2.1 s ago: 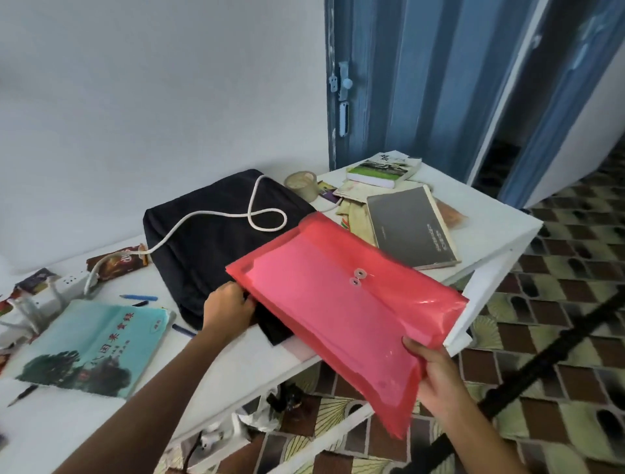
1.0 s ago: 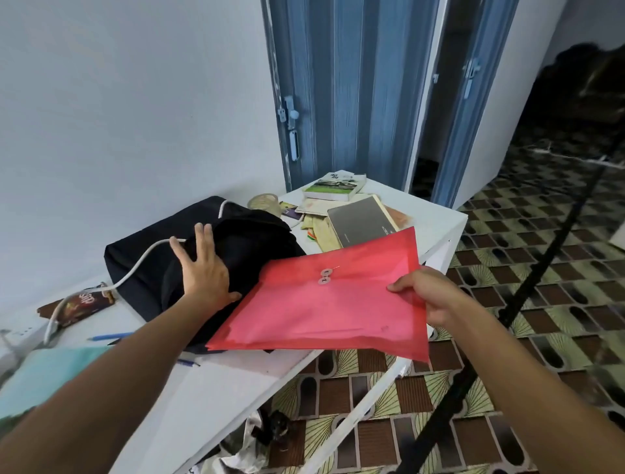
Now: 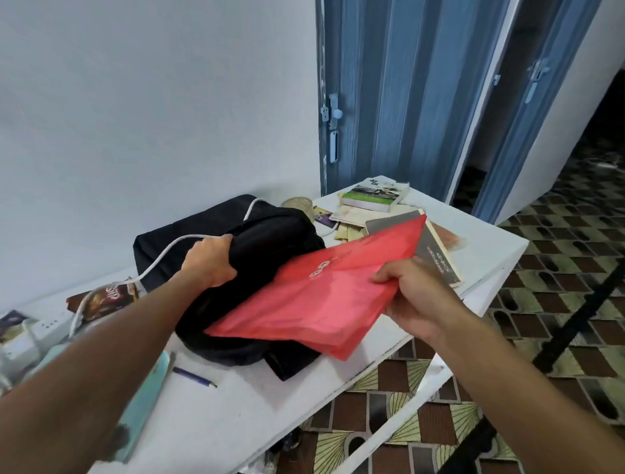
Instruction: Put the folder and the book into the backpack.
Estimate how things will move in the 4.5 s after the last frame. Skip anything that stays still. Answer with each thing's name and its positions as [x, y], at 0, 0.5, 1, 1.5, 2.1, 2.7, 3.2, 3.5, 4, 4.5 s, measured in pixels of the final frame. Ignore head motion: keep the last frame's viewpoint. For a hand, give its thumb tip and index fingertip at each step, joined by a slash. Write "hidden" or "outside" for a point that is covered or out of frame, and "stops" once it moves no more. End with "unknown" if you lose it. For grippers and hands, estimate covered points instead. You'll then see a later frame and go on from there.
red plastic folder: [322, 291] [275, 280] [257, 280] [269, 290] [272, 302] stops
black backpack: [229, 274] [249, 268] [248, 281] [249, 288] [243, 291] [253, 286] [261, 283] stops
dark gray book: [425, 244] [425, 244] [425, 244] [425, 244] [425, 244] [425, 244] [417, 245] [418, 243] [412, 238] [404, 232]
left hand: [230, 271]/[228, 249] [224, 237]/[225, 217] [218, 244]/[220, 223] [246, 274]/[244, 240] [250, 318]/[256, 307] [265, 349]/[267, 325] [299, 324]/[301, 297] [302, 321]/[305, 297] [300, 324]/[302, 297] [302, 315]/[307, 295]
right hand: [370, 282]/[367, 257] [304, 288]/[307, 252] [267, 284]/[276, 266] [273, 299]/[275, 303] [290, 290]/[286, 270] [291, 321]/[287, 312] [427, 250]/[441, 248] [422, 250]/[438, 240] [429, 246]/[420, 201] [409, 244]/[408, 225]

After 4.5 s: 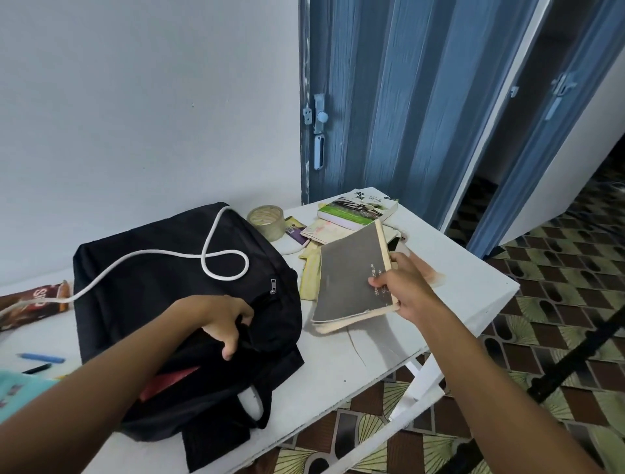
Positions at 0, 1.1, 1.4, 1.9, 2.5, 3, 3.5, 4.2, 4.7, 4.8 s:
black backpack: [187, 313] [174, 309] [167, 309] [164, 309] [172, 307] [186, 284] [197, 296] [198, 301] [176, 331] [159, 318]
dark gray book: [353, 277] [186, 292] [165, 293] [179, 287] hidden hidden hidden hidden hidden hidden
green and white book: [358, 208] [358, 208] [358, 208] [358, 208] [358, 208] [357, 208] [358, 212] [340, 201] [245, 286] [249, 332]
left hand: [230, 359]/[243, 332] [131, 200]/[170, 199] [117, 204]/[165, 198] [151, 238]/[180, 229] [199, 272]/[212, 264] [221, 302]/[226, 297] [230, 303]/[229, 296] [229, 303]/[226, 295] [201, 289]/[200, 282] [197, 269]/[198, 268]
right hand: [370, 283]/[374, 259] [213, 283]/[211, 275] [182, 273]/[177, 255] [213, 284]/[206, 286] [247, 241]/[237, 246] [374, 221]/[370, 214] [363, 214]/[382, 209] [335, 206]/[344, 199] [287, 247]/[263, 244] [276, 274]/[249, 277]

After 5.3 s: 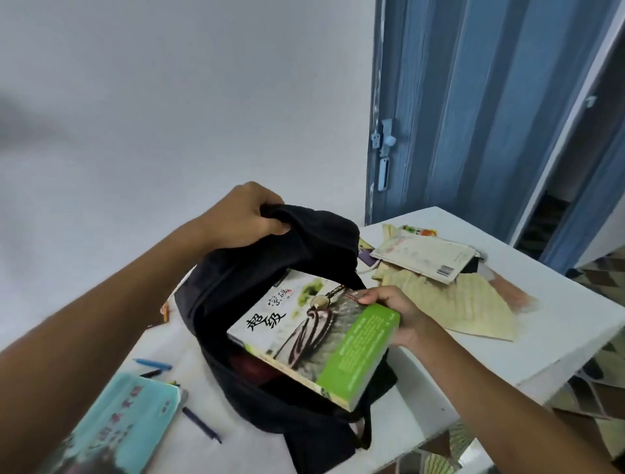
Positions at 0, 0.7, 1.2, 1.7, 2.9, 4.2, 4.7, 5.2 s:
black backpack: [278, 318] [283, 318] [281, 311] [284, 306] [277, 314] [277, 313] [278, 311] [282, 310]
green and white book: [314, 335] [271, 304] [278, 300] [285, 287] hidden hidden hidden hidden
cream book with barcode: [425, 255] [425, 255] [425, 255] [425, 255] [412, 249] [422, 247] [407, 240] [399, 260]
left hand: [286, 226]/[279, 230] [278, 216]/[287, 217] [266, 202]/[286, 199] [273, 201]/[290, 199] [297, 295]/[308, 282] [295, 296]/[300, 293] [294, 296]/[298, 293] [301, 296]/[299, 294]
right hand: [356, 310]/[338, 306] [300, 289]/[300, 278] [293, 331]/[274, 317] [270, 296]/[263, 289] [422, 243]/[420, 241] [433, 281]/[430, 262] [446, 259]/[432, 242] [434, 255]/[427, 254]

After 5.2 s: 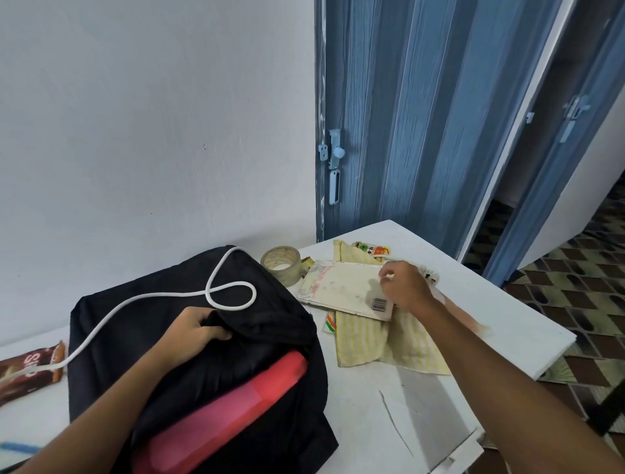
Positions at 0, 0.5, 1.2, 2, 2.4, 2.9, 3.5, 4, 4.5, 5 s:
black backpack: [205, 362] [205, 359] [209, 361] [206, 378] [185, 385] [193, 391] [182, 404] [180, 400] [183, 404] [209, 388]
cream book with barcode: [347, 288] [347, 288] [349, 281] [344, 263] [270, 447] [227, 368] [198, 339] hidden hidden hidden
left hand: [231, 341]/[229, 338] [230, 337]/[235, 329] [231, 335]/[236, 328] [227, 342]/[231, 335] [220, 310]/[223, 304] [183, 254]/[199, 247] [175, 274]/[194, 266] [176, 294]/[183, 288] [167, 432]/[180, 398] outside
right hand: [385, 281]/[378, 279] [362, 292]/[376, 265] [370, 266]/[374, 255] [360, 280]/[372, 254] [307, 393]/[283, 358] [281, 373]/[276, 336] [216, 328]/[214, 324] [225, 341]/[215, 343] [220, 349]/[219, 351] [233, 412]/[229, 398]

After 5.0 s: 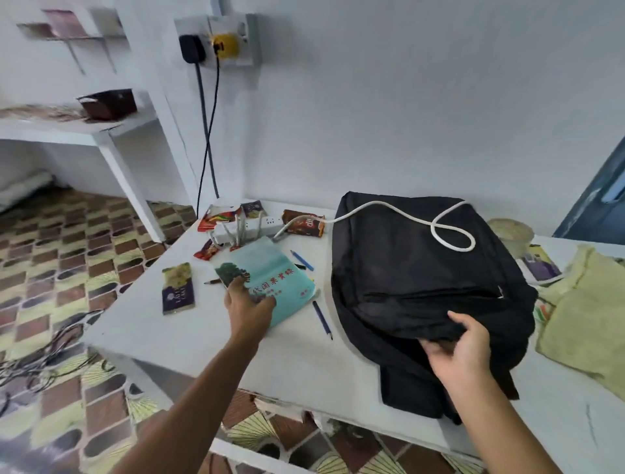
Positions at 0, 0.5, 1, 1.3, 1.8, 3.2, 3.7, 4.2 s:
black backpack: [428, 288] [433, 290] [445, 293] [447, 280] [437, 296] [452, 295] [446, 282] [429, 287]
turquoise book with tree picture: [266, 279] [267, 272] [296, 263] [383, 336] [442, 291] [431, 258] hidden hidden
left hand: [271, 303]/[247, 277] [246, 279]/[244, 268] [261, 259]/[271, 255] [337, 310]/[361, 300] [396, 283]/[413, 284] [409, 243]/[398, 221] unknown
right hand: [442, 314]/[437, 305] [460, 297]/[448, 278] [465, 202]/[450, 197] [471, 175]/[462, 169] [469, 202]/[470, 190] [477, 198]/[476, 189] [464, 211]/[452, 199] [460, 226]/[443, 216]

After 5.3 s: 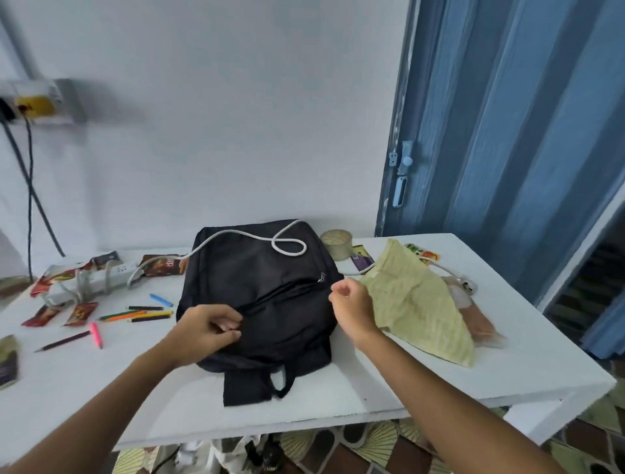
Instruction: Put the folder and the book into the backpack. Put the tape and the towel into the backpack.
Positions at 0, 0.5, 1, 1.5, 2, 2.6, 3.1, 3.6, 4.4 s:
black backpack: [262, 298] [264, 295] [252, 257] [250, 229] [258, 298] [253, 303] [259, 302] [259, 302] [247, 303]
roll of clear tape: [336, 244] [336, 244] [336, 244] [336, 244] [336, 244] [336, 244] [333, 240] [331, 218] [245, 208]
left hand: [236, 339]/[241, 327] [199, 289]/[178, 292] [183, 248]/[188, 246] [169, 238]/[171, 230] [186, 301]/[187, 283] [253, 297]/[252, 271] [258, 306]/[256, 282] [257, 309]/[256, 292] [232, 351]/[224, 343]
right hand: [334, 297]/[328, 291] [308, 266]/[320, 276] [308, 230]/[306, 227] [307, 212]/[305, 206] [313, 279]/[306, 278] [291, 293]/[285, 278] [333, 249]/[328, 234] [322, 232]/[323, 231] [260, 221]/[259, 228]

